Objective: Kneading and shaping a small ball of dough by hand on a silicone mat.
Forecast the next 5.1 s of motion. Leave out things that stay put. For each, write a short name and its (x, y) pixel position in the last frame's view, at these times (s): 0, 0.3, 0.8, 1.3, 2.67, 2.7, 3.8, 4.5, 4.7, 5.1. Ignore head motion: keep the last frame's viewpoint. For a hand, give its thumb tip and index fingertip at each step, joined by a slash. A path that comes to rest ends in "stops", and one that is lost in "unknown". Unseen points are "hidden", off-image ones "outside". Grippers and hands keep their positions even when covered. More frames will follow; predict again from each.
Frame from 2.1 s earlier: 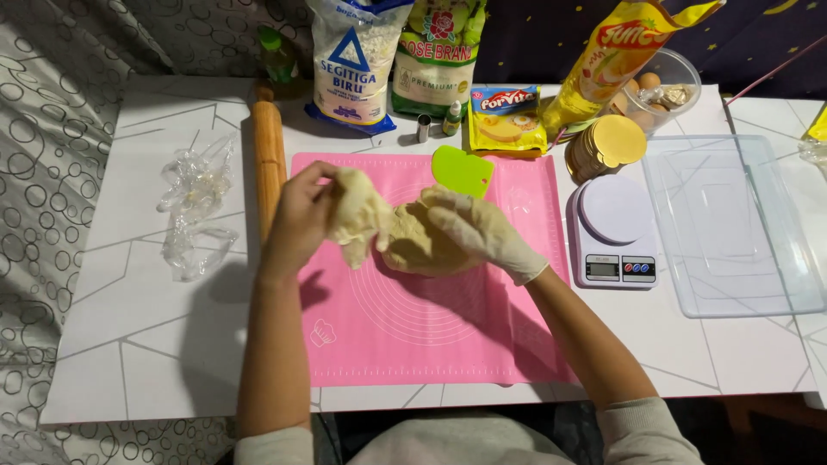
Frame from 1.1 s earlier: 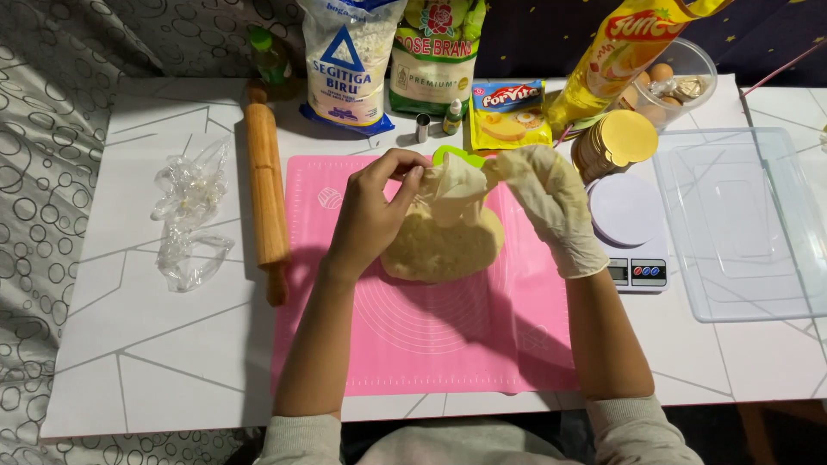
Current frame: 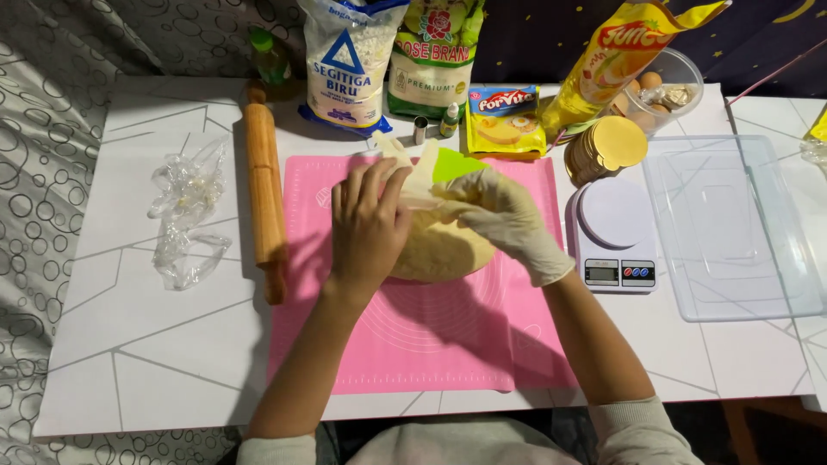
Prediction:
left hand: (396, 201)/(408, 171) (423, 272)/(433, 253) (412, 255)/(417, 240) (392, 229)/(387, 205) (386, 215)/(376, 194) (388, 216)/(378, 195) (375, 199)/(390, 188) (395, 193)/(401, 178) (367, 180)/(391, 161) (352, 180)/(393, 172)
right hand: (449, 206)/(449, 191) (432, 246)/(429, 235) (428, 237)/(427, 230) (411, 240)/(419, 230) (420, 235)/(430, 246) (419, 236)/(428, 247) (409, 241)/(426, 238) (426, 229)/(442, 231) (434, 230)/(450, 235) (450, 187)/(449, 208)

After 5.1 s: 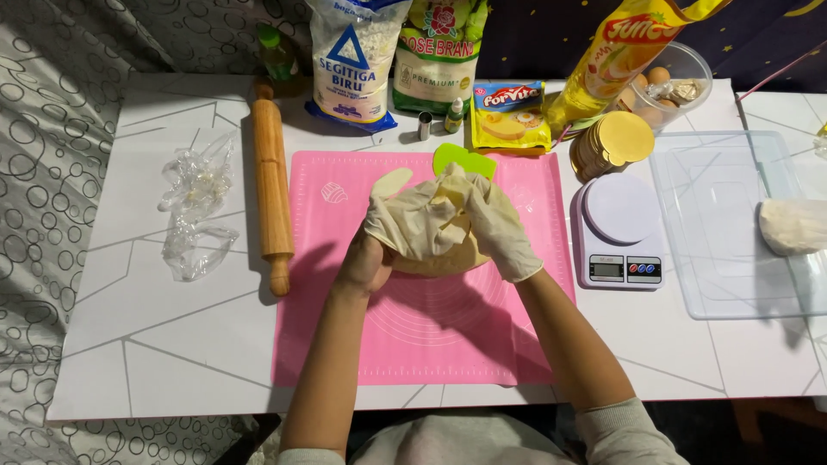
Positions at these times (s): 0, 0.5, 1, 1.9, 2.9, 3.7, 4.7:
left hand: (354, 172)/(395, 165) (366, 182)/(420, 177) (385, 199)/(403, 166) (362, 196)/(401, 181) (416, 217)/(420, 175) (412, 200)/(412, 204) (398, 168)/(404, 121)
right hand: (452, 181)/(452, 202) (460, 166)/(460, 169) (412, 242)/(423, 237) (461, 190)/(464, 202) (428, 250)/(436, 245) (421, 246)/(435, 231) (423, 223)/(413, 219)

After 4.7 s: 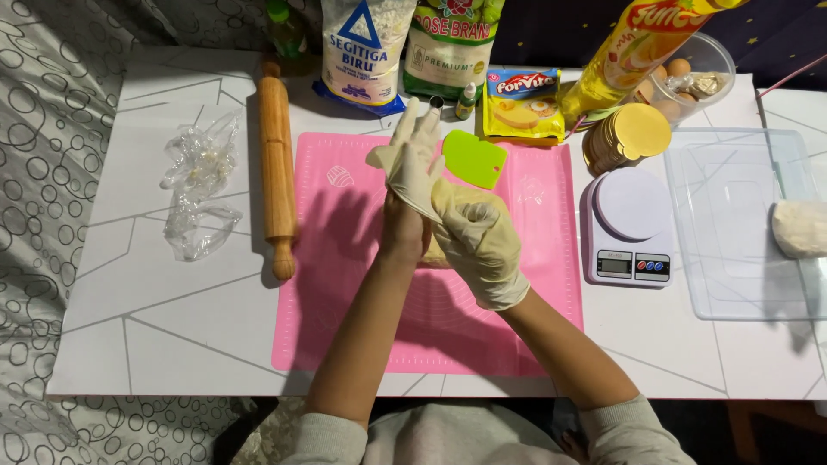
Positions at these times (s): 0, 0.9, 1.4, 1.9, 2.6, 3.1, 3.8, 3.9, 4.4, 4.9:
left hand: (411, 153)/(418, 104) (455, 211)/(444, 222) (483, 188)/(445, 137) (443, 214)/(440, 225) (424, 143)/(420, 92) (430, 145)/(408, 103) (481, 208)/(458, 99) (474, 198)/(459, 105) (468, 168)/(491, 146) (499, 174)/(489, 120)
right hand: (433, 211)/(422, 207) (504, 163)/(514, 183) (490, 164)/(507, 197) (469, 208)/(474, 214) (437, 214)/(436, 204) (440, 211)/(439, 207) (444, 243)/(458, 250) (481, 199)/(474, 237) (525, 195)/(535, 191) (505, 193)/(492, 193)

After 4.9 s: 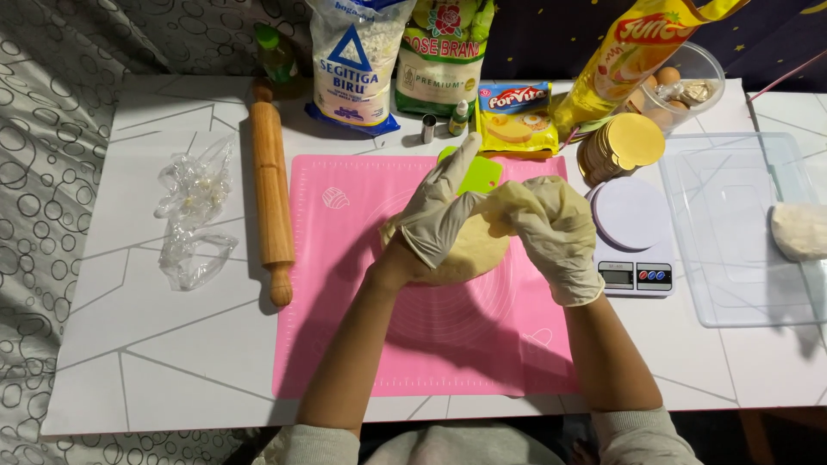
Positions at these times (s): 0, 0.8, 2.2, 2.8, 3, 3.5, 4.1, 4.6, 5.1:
left hand: (495, 192)/(483, 136) (451, 185)/(436, 141) (409, 158)/(406, 115) (329, 154)/(365, 107) (333, 142)/(379, 108) (460, 176)/(436, 110) (471, 158)/(437, 111) (373, 148)/(445, 113) (370, 147)/(380, 180)
right hand: (502, 211)/(489, 210) (440, 248)/(440, 252) (425, 263)/(434, 256) (404, 275)/(405, 279) (417, 260)/(418, 263) (474, 206)/(464, 222) (473, 197)/(475, 217) (437, 255)/(444, 252) (454, 216)/(467, 233)

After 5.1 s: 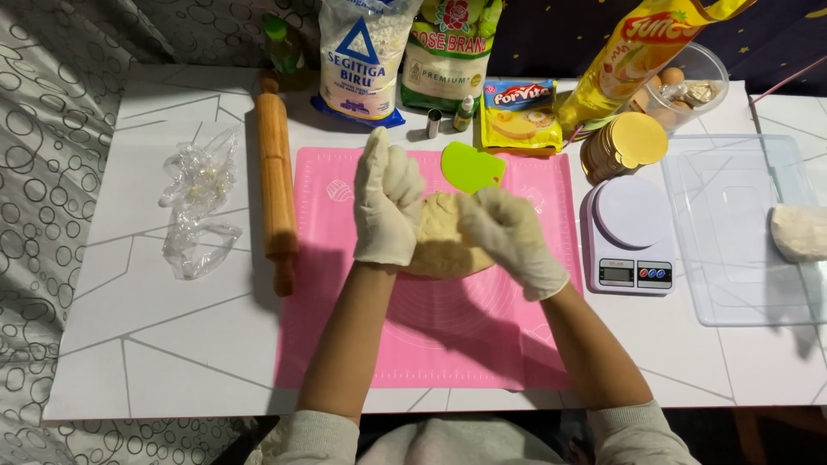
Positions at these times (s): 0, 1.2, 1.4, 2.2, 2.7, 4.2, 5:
pale yellow dough ball: (446, 236) (446, 242) (445, 242) (435, 251) (439, 247) (434, 260) (435, 263)
left hand: (377, 140)/(386, 173) (422, 226)/(406, 224) (393, 188)/(397, 162) (413, 188)/(412, 160) (430, 174)/(410, 162) (416, 167)/(408, 164) (414, 196)/(417, 172)
right hand: (457, 210)/(470, 228) (470, 229)/(479, 210) (451, 224)/(462, 204) (435, 242)/(445, 216) (415, 242)/(424, 209) (395, 295)/(404, 269) (405, 282)/(399, 252)

